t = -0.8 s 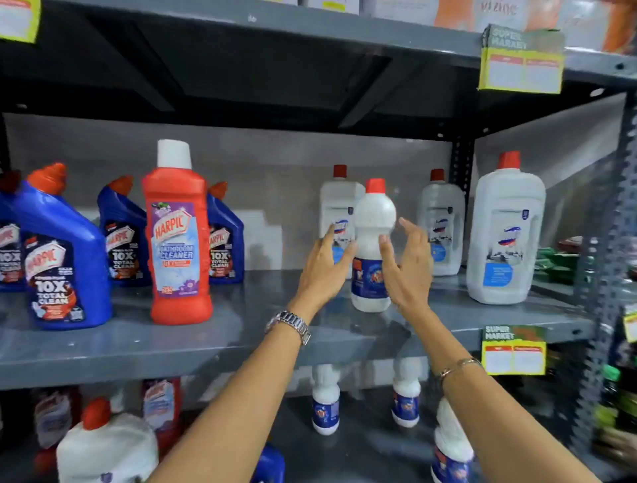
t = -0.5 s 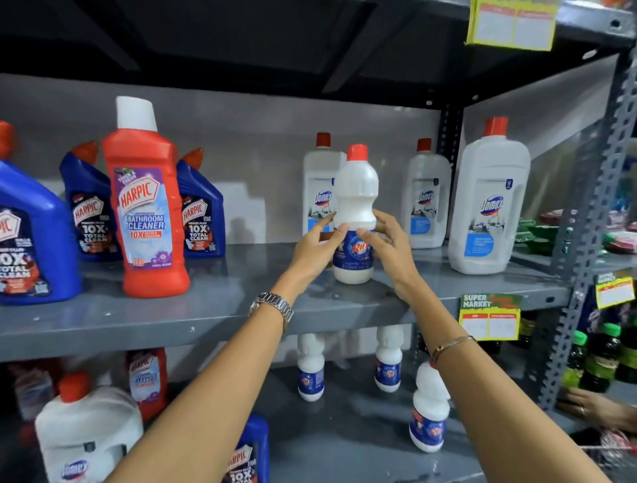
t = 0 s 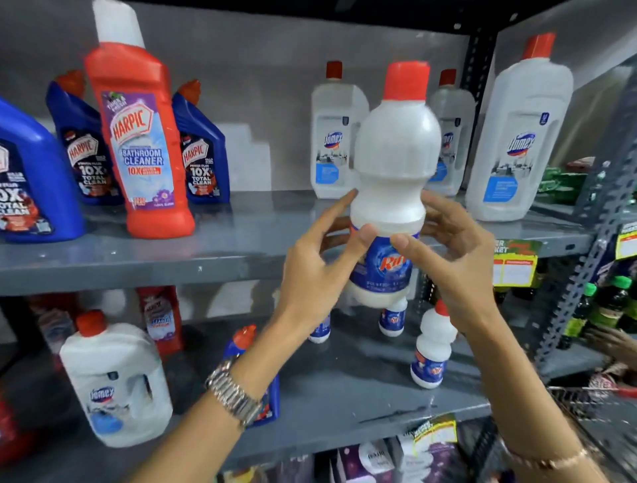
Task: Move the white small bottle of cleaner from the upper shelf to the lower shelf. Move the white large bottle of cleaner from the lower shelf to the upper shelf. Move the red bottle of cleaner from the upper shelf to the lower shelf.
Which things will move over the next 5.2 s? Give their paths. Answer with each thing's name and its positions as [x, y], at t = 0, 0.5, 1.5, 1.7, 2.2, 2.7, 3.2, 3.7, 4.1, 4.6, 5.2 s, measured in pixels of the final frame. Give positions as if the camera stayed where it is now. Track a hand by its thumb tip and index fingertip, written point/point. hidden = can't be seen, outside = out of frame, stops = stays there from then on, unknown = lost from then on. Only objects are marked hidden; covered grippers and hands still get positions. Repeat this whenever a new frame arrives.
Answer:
small white bottle with red cap: [392, 189] [355, 356] stops
large white Domex bottle: [116, 380] [116, 380] [116, 380] [116, 380] [119, 375] [113, 390] [115, 311] [355, 90] [373, 136] stops
left hand: [379, 228]/[366, 190] [346, 377]/[342, 347] [317, 374]/[322, 358] [204, 369]/[209, 355] [100, 382]/[69, 357] [93, 398]/[62, 368] [40, 331]/[7, 257] [346, 50]/[297, 14] [370, 107]/[331, 77] [228, 80]/[195, 42] [122, 152]/[103, 124]
right hand: [398, 236]/[415, 189] [357, 387]/[365, 351] [349, 371]/[362, 351] [234, 374]/[246, 347] [125, 379]/[144, 332] [113, 391]/[138, 339] [94, 306]/[152, 223] [374, 40]/[390, 5] [393, 103]/[409, 76] [281, 100]/[304, 60] [151, 157]/[161, 135]

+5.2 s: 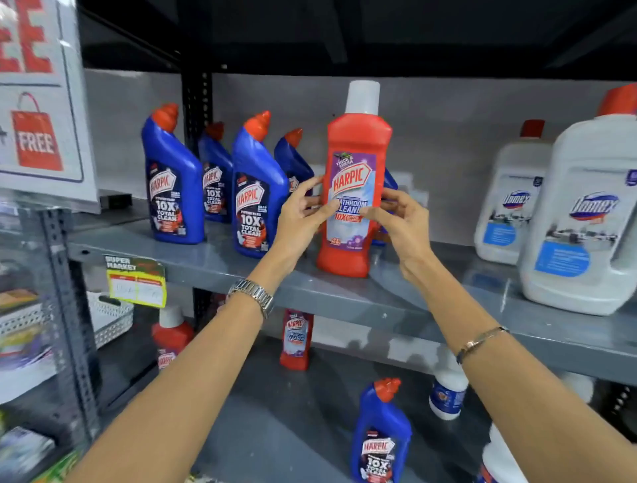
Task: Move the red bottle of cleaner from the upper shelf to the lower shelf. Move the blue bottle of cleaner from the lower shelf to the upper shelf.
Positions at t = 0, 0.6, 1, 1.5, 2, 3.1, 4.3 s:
red Harpic bathroom cleaner bottle: [353, 184] [262, 278] [258, 384] [266, 382] stops
blue Harpic toilet cleaner bottle: [380, 436] [380, 436] [380, 436] [380, 436] [380, 436] [366, 436] [358, 203]
left hand: [338, 202]/[327, 178] [241, 322]/[224, 278] [244, 403]/[237, 377] [253, 397]/[249, 375] [248, 396]/[241, 379] [347, 435]/[342, 406] [339, 187]/[335, 172]
right hand: [360, 208]/[372, 191] [266, 336]/[287, 300] [265, 420]/[275, 398] [269, 409]/[281, 391] [282, 415]/[301, 385] [385, 461]/[399, 434] [374, 206]/[388, 191]

